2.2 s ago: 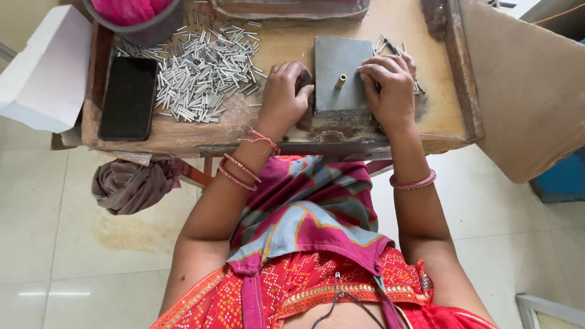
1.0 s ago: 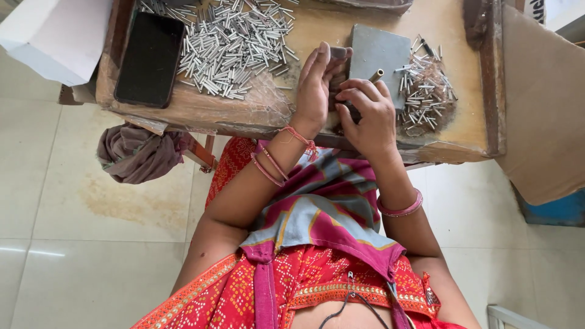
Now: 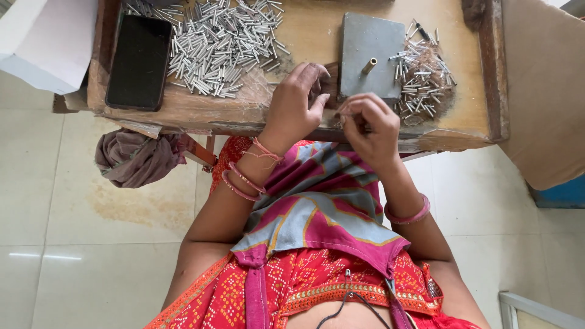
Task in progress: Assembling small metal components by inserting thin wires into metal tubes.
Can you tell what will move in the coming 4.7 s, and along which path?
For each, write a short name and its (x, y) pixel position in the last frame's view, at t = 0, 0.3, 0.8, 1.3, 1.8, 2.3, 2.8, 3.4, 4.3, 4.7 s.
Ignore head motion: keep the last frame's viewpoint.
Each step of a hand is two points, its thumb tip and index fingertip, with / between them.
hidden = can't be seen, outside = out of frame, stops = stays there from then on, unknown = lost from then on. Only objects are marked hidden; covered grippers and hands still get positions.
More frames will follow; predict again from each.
small tuft of brown bristles: (338, 113) (330, 126) (343, 123) (351, 133) (317, 114) (327, 123) (382, 122) (382, 117) (371, 135) (367, 143)
left hand: (326, 96)/(324, 77) (325, 94)/(327, 88) (328, 128)/(349, 112) (343, 134)/(345, 131) (305, 113)/(304, 109) (325, 128)/(323, 125) (320, 112)/(326, 89) (267, 83)/(274, 76) (354, 151)/(366, 138) (357, 149)/(356, 144)
right hand: (349, 112)/(352, 110) (334, 133)/(334, 124) (352, 130)/(355, 126) (350, 142)/(359, 129) (351, 119)/(354, 113) (330, 136)/(337, 120) (385, 123)/(386, 121) (385, 116)/(388, 116) (372, 144)/(366, 136) (377, 150)/(376, 146)

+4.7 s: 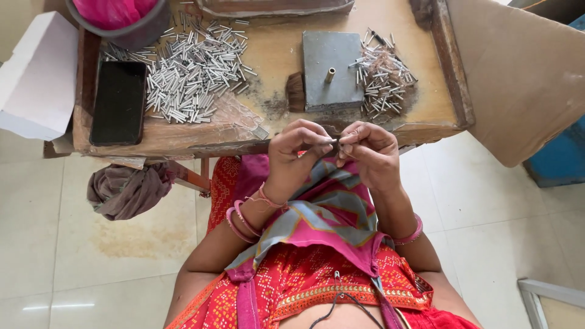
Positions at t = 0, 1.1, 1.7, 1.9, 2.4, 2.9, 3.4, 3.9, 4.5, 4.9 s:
small silver metal tube: (330, 141) (335, 144) (334, 141) (336, 141) (334, 141) (286, 122) (270, 111) (309, 135) (316, 138) (321, 144)
left hand: (329, 147)/(325, 143) (333, 148)/(324, 145) (333, 148)/(325, 144) (332, 144)/(325, 139) (335, 147)/(329, 143) (290, 123)/(280, 124) (270, 115)/(260, 115) (305, 134)/(302, 137) (314, 138)/(306, 137) (318, 143)/(306, 143)
right hand: (348, 145)/(346, 142) (350, 145)/(348, 141) (344, 145)/(343, 137) (343, 151)/(350, 124) (348, 144)/(346, 137) (322, 130)/(325, 124) (304, 116)/(300, 107) (318, 136)/(318, 129) (322, 136)/(325, 135) (323, 142)/(328, 142)

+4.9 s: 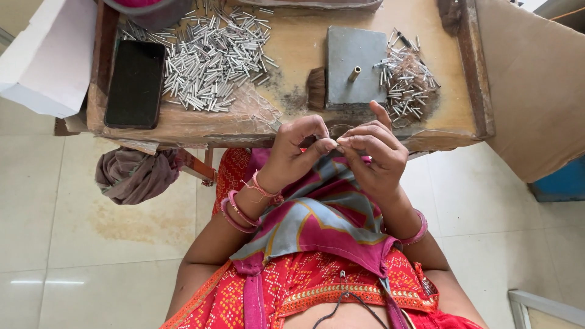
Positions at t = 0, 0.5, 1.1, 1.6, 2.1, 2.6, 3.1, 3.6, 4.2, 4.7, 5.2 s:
small tuft of brown bristles: hidden hidden hidden hidden hidden hidden (320, 85) (318, 134) (336, 127) (337, 132) (337, 126)
left hand: (334, 142)/(322, 142) (334, 146)/(323, 149) (332, 139)/(324, 147) (293, 102)/(288, 98) (309, 52)/(314, 54) (298, 77)/(297, 72) (307, 93)/(306, 86) (313, 83)/(314, 72) (320, 119)/(336, 104) (336, 133)/(333, 135) (246, 77)/(249, 64)
right hand: (340, 142)/(345, 142) (341, 148)/(348, 146) (337, 140)/(341, 136) (313, 113)/(313, 100) (322, 97)/(320, 89) (315, 91)/(315, 85) (326, 86)/(327, 81) (324, 138)/(322, 130) (342, 129)/(343, 124) (341, 140)/(347, 126) (344, 124)/(342, 122)

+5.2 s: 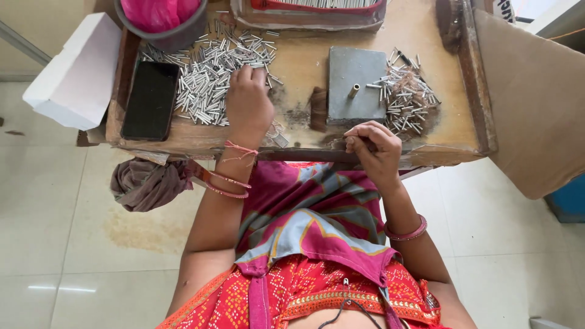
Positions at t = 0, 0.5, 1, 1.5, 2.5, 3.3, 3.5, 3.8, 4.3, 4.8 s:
small silver metal tube: hidden hidden hidden hidden hidden hidden (342, 137) (353, 148) (350, 153) (349, 151)
small tuft of brown bristles: (346, 137) (344, 138) (344, 140) (338, 138) (336, 133) (347, 142) (350, 145) (358, 149) (356, 154) hidden
left hand: (261, 91)/(264, 79) (269, 100)/(254, 92) (248, 148)/(247, 144) (9, 164)/outside (317, 132)/(326, 124) (339, 156)/(348, 145) (337, 147)/(345, 143) (349, 153)/(340, 148) stops
right hand: (352, 136)/(350, 133) (350, 137)/(350, 133) (349, 138)/(350, 134) (341, 135)/(343, 132) (342, 134)/(343, 132) (355, 154)/(350, 145) (359, 150)/(358, 144) (369, 151)/(368, 147) (366, 155)/(365, 150) (357, 155)/(358, 148)

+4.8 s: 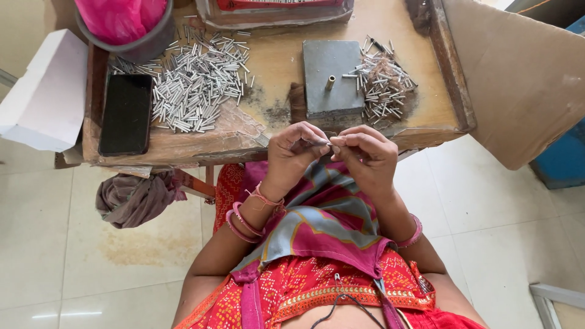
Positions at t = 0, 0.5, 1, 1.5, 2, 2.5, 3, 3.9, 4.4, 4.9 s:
small silver metal tube: (328, 143) (334, 144) (335, 144) (344, 149) (344, 153) (344, 157) (357, 96) hidden hidden hidden
left hand: (327, 147)/(321, 145) (332, 147)/(328, 144) (334, 146)/(328, 143) (339, 147)/(330, 150) (340, 153)/(330, 153) (341, 158)/(332, 159) (315, 96)/(315, 86) (266, 63)/(278, 67) (292, 97)/(288, 92) (319, 128)/(321, 112)
right hand: (336, 146)/(336, 139) (342, 146)/(341, 136) (343, 145)/(348, 139) (347, 149)/(352, 146) (347, 152)/(354, 149) (350, 159)/(355, 154) (366, 99)/(367, 95) (299, 101)/(297, 94) (298, 96)/(297, 89) (326, 120)/(323, 122)

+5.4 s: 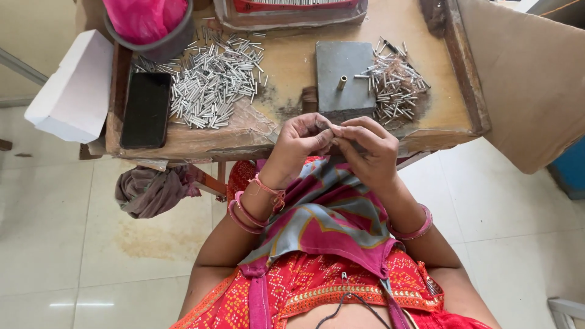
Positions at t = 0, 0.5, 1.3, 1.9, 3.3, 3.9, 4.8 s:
small silver metal tube: hidden hidden (346, 134) (347, 141) (355, 150) (353, 142) hidden
small tuft of brown bristles: (332, 130) (334, 142) (345, 142) (353, 141) hidden hidden hidden
left hand: (329, 130)/(331, 130) (249, 100)/(242, 94) (337, 142)/(341, 131) (341, 146)/(337, 140) (347, 147)/(344, 150) (352, 145)/(344, 145) (298, 65)/(313, 67)
right hand: (339, 138)/(340, 128) (339, 142)/(339, 137) (355, 135)/(351, 137) (364, 145)/(363, 140) (362, 150)/(365, 145) (356, 145)/(360, 139) (339, 100)/(339, 95)

